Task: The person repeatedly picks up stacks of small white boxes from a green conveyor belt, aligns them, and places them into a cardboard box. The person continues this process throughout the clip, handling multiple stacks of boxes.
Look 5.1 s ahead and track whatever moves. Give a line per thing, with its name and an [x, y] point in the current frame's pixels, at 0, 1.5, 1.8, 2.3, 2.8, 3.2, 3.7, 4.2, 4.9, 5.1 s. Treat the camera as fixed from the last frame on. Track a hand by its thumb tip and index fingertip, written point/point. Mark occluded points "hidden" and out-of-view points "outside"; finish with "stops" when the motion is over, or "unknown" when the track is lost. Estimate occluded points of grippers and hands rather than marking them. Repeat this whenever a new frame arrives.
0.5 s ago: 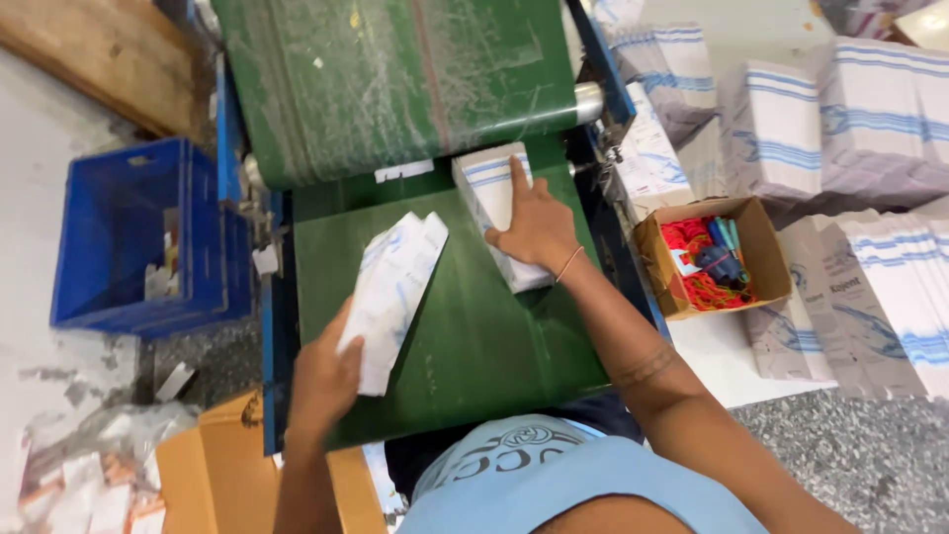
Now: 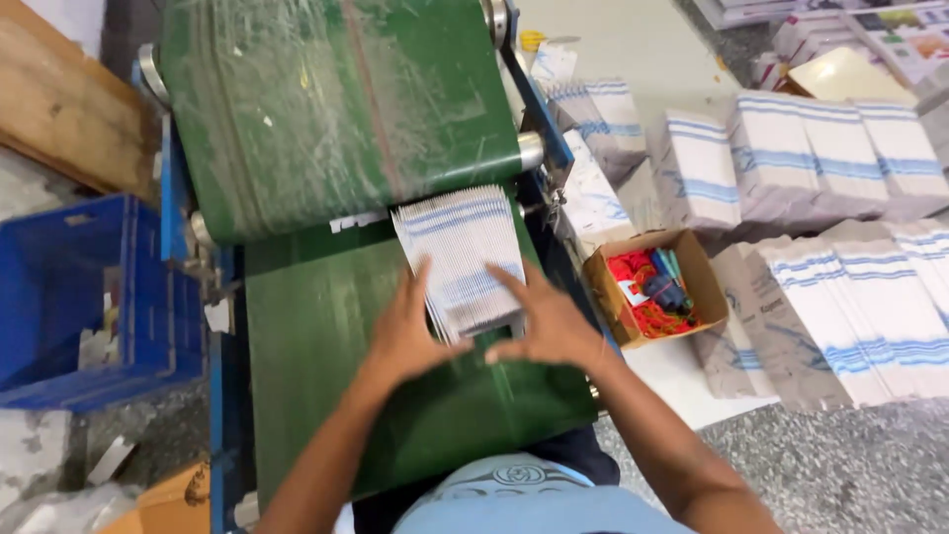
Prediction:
stack of flat white and blue boxes: [463, 261] [487, 239] [515, 269] [505, 268] [489, 287] [490, 287] [480, 275] [485, 274] [502, 233] [513, 213]
flat white carton: hidden hidden hidden hidden hidden hidden hidden [330, 292] [455, 222] [463, 194]
left hand: [472, 341]/[424, 250] [509, 320]/[454, 222] [497, 292]/[469, 244] [490, 287]/[462, 246] [403, 258]/[401, 252] [357, 217]/[354, 217] [361, 205]/[363, 204] [316, 333]/[322, 318] [507, 313]/[484, 224] [516, 302]/[486, 208]
right hand: [488, 355]/[490, 256] [476, 266]/[518, 182] [516, 294]/[534, 207] [500, 297]/[531, 210] [500, 320]/[500, 233] [500, 316]/[506, 230] [482, 302]/[507, 219] [484, 295]/[510, 214] [507, 322]/[512, 231] [505, 289]/[522, 193]

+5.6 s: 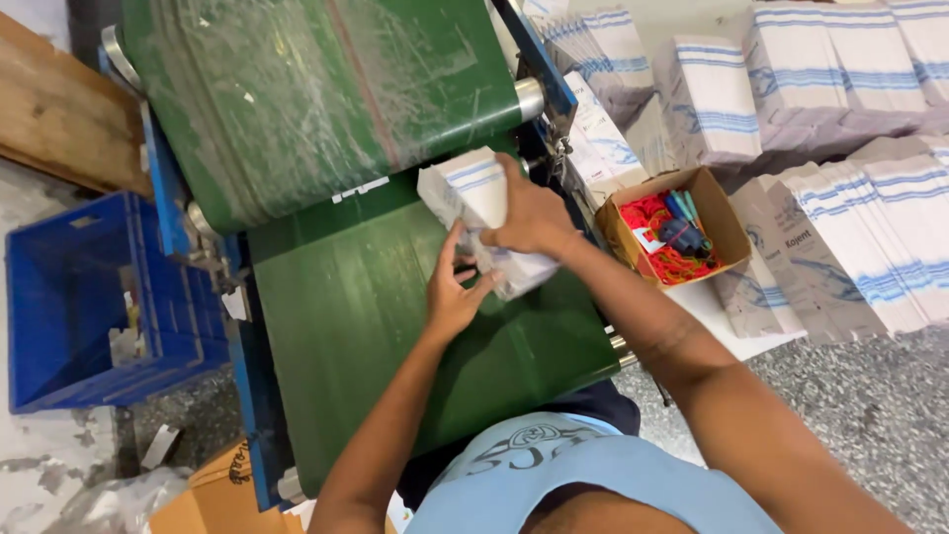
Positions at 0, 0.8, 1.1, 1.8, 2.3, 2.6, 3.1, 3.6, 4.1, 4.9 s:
stack of flat white and blue boxes: [485, 220] [641, 308] [699, 313] [695, 326] [619, 329] [588, 330] [547, 345] [538, 316] [552, 244] [542, 232]
red rubber band: hidden hidden hidden hidden hidden [481, 287] [469, 255] [529, 258] [545, 197] [547, 238]
left hand: [500, 280]/[451, 227] [598, 259]/[592, 256] [668, 205]/[667, 212] [645, 268]/[636, 263] [569, 304]/[576, 292] [451, 259]/[457, 269] [438, 329]/[460, 251] [505, 264]/[522, 256] [528, 346]/[490, 316] [521, 365]/[511, 340]
right hand: [485, 246]/[507, 156] [656, 343]/[630, 307] [722, 351]/[677, 306] [717, 363]/[675, 317] [665, 353]/[603, 301] [641, 367]/[580, 305] [593, 381]/[543, 310] [552, 339]/[534, 276] [570, 258]/[534, 248] [555, 253]/[540, 228]

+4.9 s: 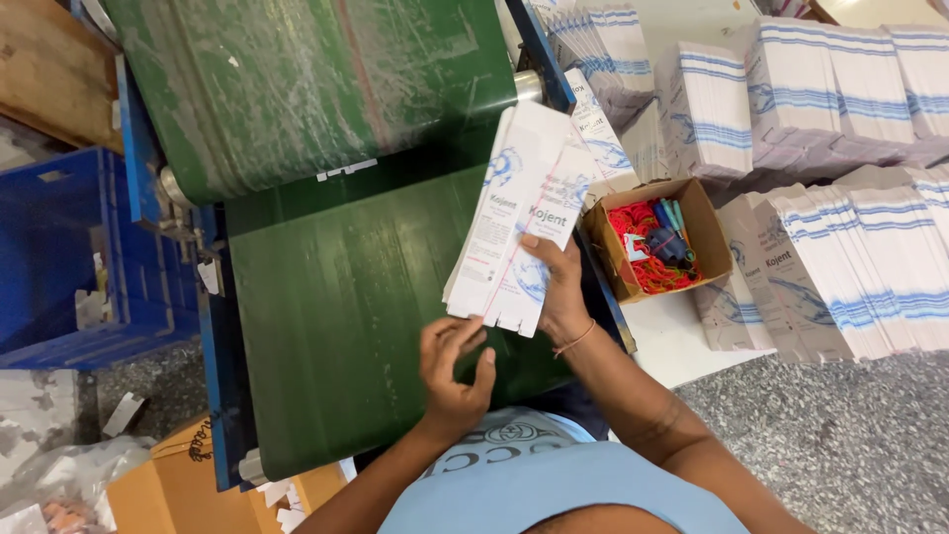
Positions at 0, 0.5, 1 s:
stack of flat white and blue boxes: [519, 220] [461, 290] [495, 260]
red rubber band: [523, 225] [462, 286] hidden
left hand: [489, 352]/[480, 326] [475, 330]/[473, 306] [495, 318]/[491, 286]
right hand: [529, 241]/[517, 216] [484, 308]/[490, 256] [549, 323]/[552, 260]

